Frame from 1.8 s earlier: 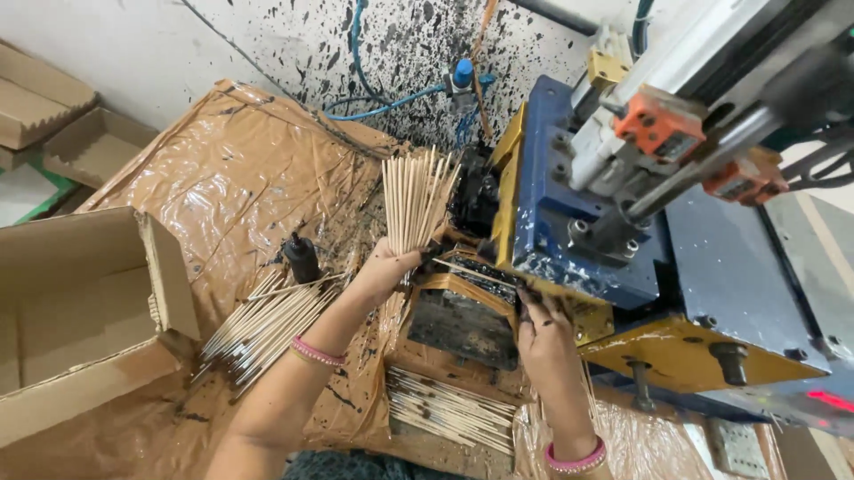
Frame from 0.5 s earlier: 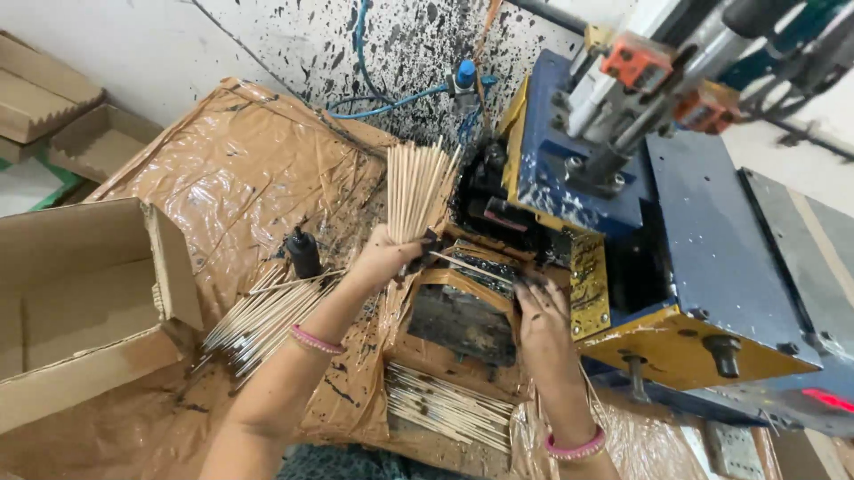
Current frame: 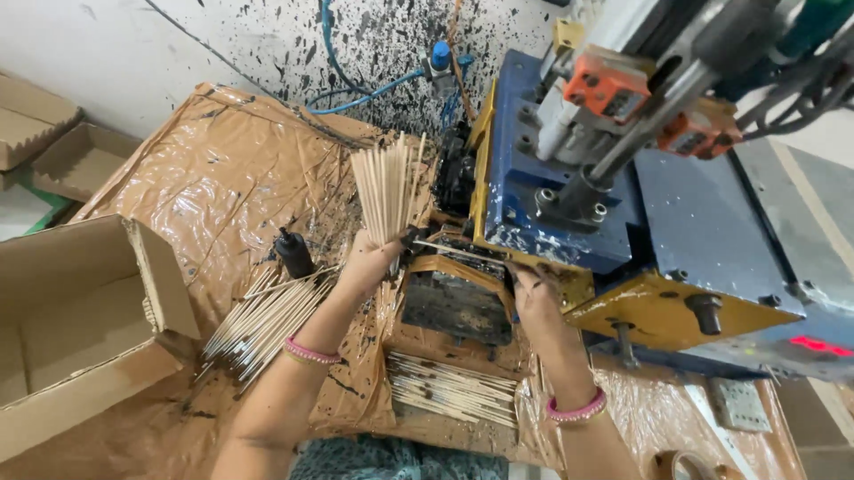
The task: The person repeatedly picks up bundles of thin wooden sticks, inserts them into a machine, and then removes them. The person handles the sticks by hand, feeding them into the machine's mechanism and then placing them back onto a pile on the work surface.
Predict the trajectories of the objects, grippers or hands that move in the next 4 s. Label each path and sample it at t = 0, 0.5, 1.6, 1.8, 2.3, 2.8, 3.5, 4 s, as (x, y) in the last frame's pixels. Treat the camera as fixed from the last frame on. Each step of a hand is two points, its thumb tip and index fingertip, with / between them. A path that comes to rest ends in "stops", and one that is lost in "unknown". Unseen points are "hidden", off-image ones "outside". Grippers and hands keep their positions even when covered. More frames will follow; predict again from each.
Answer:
bundle of thin wooden sticks: (384, 195) (384, 302) (372, 218) (324, 310) (395, 298) (395, 178) (326, 275) (357, 204)
thin wooden stick: hidden (449, 313) (458, 244) (546, 331) hidden hidden hidden hidden
thin wooden stick: hidden hidden hidden hidden (443, 327) (457, 243) hidden hidden
left hand: (399, 244)/(406, 236) (375, 333)/(383, 327) (387, 262)/(393, 257) (332, 334)/(333, 312) (383, 332)/(391, 317) (410, 230)/(413, 227) (347, 302)/(354, 288) (381, 256)/(388, 249)
right hand: (519, 286)/(513, 270) (548, 358)/(556, 340) (520, 284)/(518, 270) (563, 334)/(564, 320) (497, 336)/(498, 319) (517, 281)/(505, 254) (584, 361)/(591, 347) (504, 288)/(496, 272)

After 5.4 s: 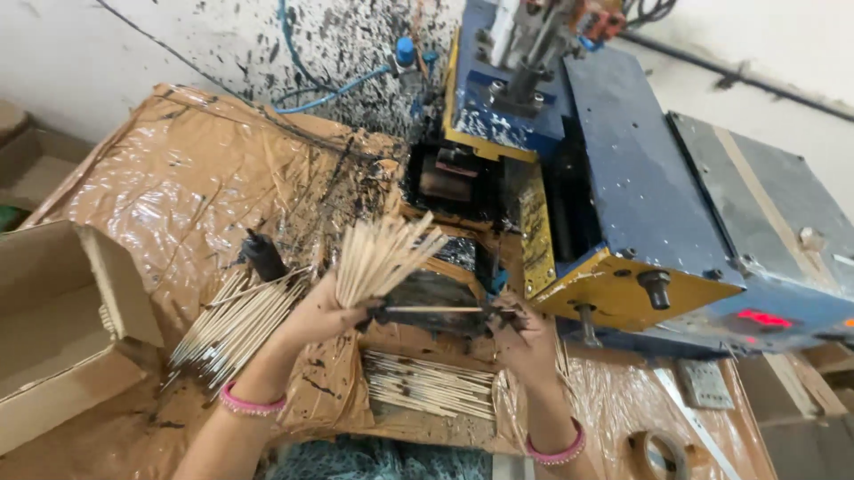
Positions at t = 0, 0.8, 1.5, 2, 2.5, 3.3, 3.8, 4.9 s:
bundle of thin wooden sticks: (378, 263) (354, 190) (389, 287) (365, 183) (321, 277) (338, 194) (372, 183) (357, 180)
thin wooden stick: (434, 309) (429, 244) hidden hidden hidden hidden hidden hidden
thin wooden stick: hidden hidden (435, 322) (427, 248) (480, 273) hidden hidden hidden
thin wooden stick: hidden hidden hidden hidden hidden (410, 254) (435, 246) hidden
left hand: (379, 304)/(388, 282) (372, 239)/(375, 240) (372, 328)/(378, 318) (380, 233)/(383, 233) (335, 305)/(341, 290) (363, 240)/(364, 244) (388, 230)/(390, 230) (375, 226)/(378, 223)
right hand: (495, 320)/(493, 304) (486, 272)/(479, 252) (488, 332)/(490, 314) (484, 286)/(474, 258) (526, 318)/(523, 305) (477, 287)/(463, 269) (488, 278)/(482, 251) (484, 274)/(472, 254)

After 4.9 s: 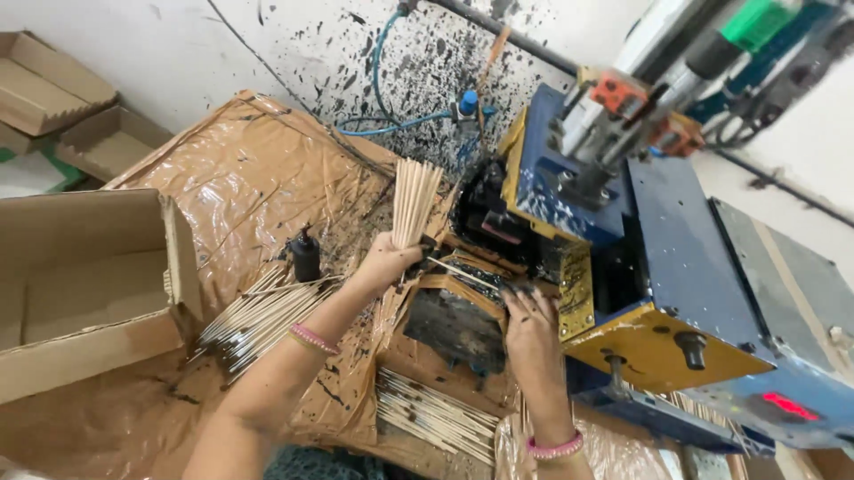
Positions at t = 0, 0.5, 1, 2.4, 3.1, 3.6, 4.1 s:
bundle of thin wooden sticks: (414, 204) (409, 218) (348, 339) (339, 280) (415, 190) (411, 200) (408, 316)
left hand: (421, 249)/(424, 247) (416, 262)/(419, 263) (360, 363)/(370, 348) (358, 320)/(365, 324) (421, 237)/(419, 242) (420, 249)/(422, 248) (393, 344)/(401, 340)
right hand: (516, 313)/(508, 292) (515, 310)/(510, 291) (542, 408)/(555, 393) (580, 411)/(587, 394) (507, 300)/(499, 278) (516, 304)/(510, 287) (518, 385)/(524, 364)

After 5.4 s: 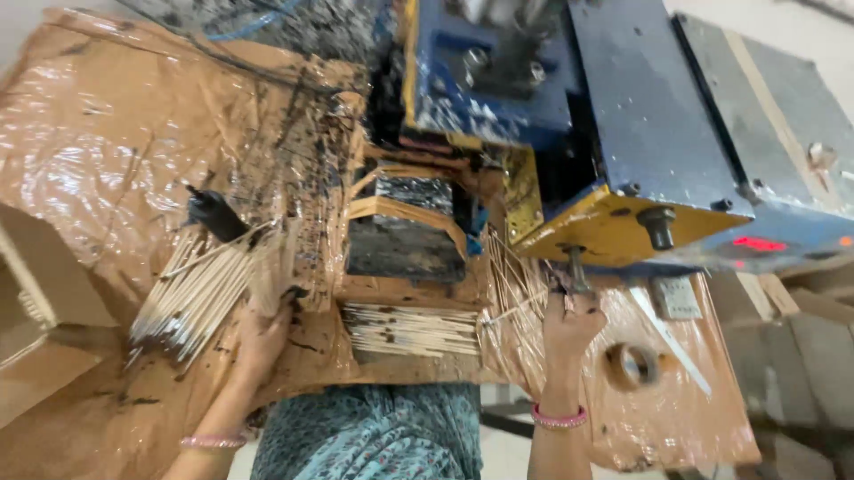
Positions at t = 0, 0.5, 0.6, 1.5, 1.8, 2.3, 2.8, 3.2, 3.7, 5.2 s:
bundle of thin wooden sticks: (271, 271) (368, 286) (375, 281) (283, 187) (304, 151) (325, 150) (331, 134) (286, 163) (378, 291) (339, 213)
thin wooden stick: hidden (417, 299) (423, 299) (399, 236) (397, 200) (410, 201) (413, 199) (416, 242) hidden hidden
left hand: (286, 306)/(289, 292) (351, 326)/(349, 316) (350, 307)/(349, 297) (330, 226)/(330, 237) (333, 190)/(335, 186) (343, 190)/(343, 188) (352, 186)/(359, 193) (319, 211)/(332, 216) (353, 314)/(350, 307) (344, 262)/(349, 251)
right hand: (550, 293)/(552, 280) (480, 304)/(480, 284) (472, 295)/(474, 269) (473, 261)/(461, 245) (467, 226)/(454, 210) (468, 229)/(459, 205) (475, 233)/(467, 202) (482, 269)/(473, 250) (460, 298)/(460, 284) (475, 270)/(474, 254)

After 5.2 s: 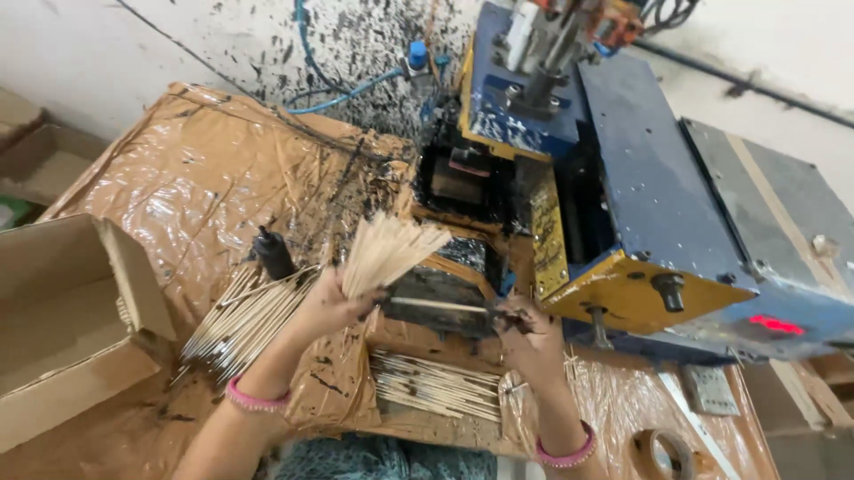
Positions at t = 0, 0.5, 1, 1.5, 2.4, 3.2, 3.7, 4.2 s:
bundle of thin wooden sticks: (383, 255) (380, 182) (307, 244) (381, 251) (361, 259) (368, 199) (377, 180) (322, 287)
thin wooden stick: (439, 305) (429, 242) (521, 261) hidden hidden hidden hidden hidden
thin wooden stick: hidden hidden hidden (444, 309) (477, 268) hidden hidden hidden
thin wooden stick: hidden hidden hidden hidden hidden (439, 255) (432, 237) hidden
left hand: (381, 299)/(387, 289) (395, 227)/(396, 230) (336, 280)/(343, 277) (386, 296)/(395, 286) (364, 286)/(371, 278) (383, 243)/(387, 237) (397, 223)/(398, 231) (346, 311)/(355, 301)
right hand: (501, 321)/(501, 305) (502, 283)/(495, 259) (562, 337)/(564, 324) (505, 327)/(501, 314) (535, 309)/(531, 291) (496, 283)/(489, 266) (501, 270)/(496, 250) (561, 357)/(568, 336)

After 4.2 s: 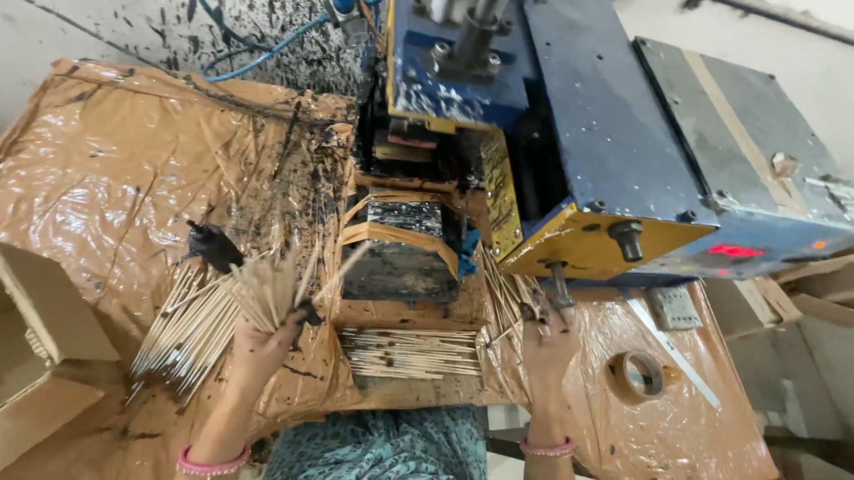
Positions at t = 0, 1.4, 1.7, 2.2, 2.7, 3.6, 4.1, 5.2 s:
bundle of thin wooden sticks: (270, 291) (258, 223) (379, 300) (292, 153) (306, 158) (300, 180) (315, 150) (321, 195)
thin wooden stick: (342, 272) (475, 232) hidden hidden hidden hidden hidden hidden
thin wooden stick: hidden hidden (420, 307) (374, 217) (386, 213) hidden hidden hidden
thin wooden stick: hidden hidden hidden hidden hidden (385, 242) (371, 211) hidden
left hand: (301, 311)/(309, 299) (298, 257)/(305, 253) (361, 323)/(370, 315) (318, 204)/(323, 205) (328, 209)/(333, 216) (324, 237)/(330, 234) (337, 199)/(341, 200) (330, 245)/(333, 242)
right hand: (529, 318)/(534, 296) (528, 286)/(527, 272) (481, 318)/(481, 298) (444, 243)/(428, 225) (451, 236)/(445, 221) (457, 268)/(450, 252) (446, 241)/(432, 216) (456, 266)/(449, 251)

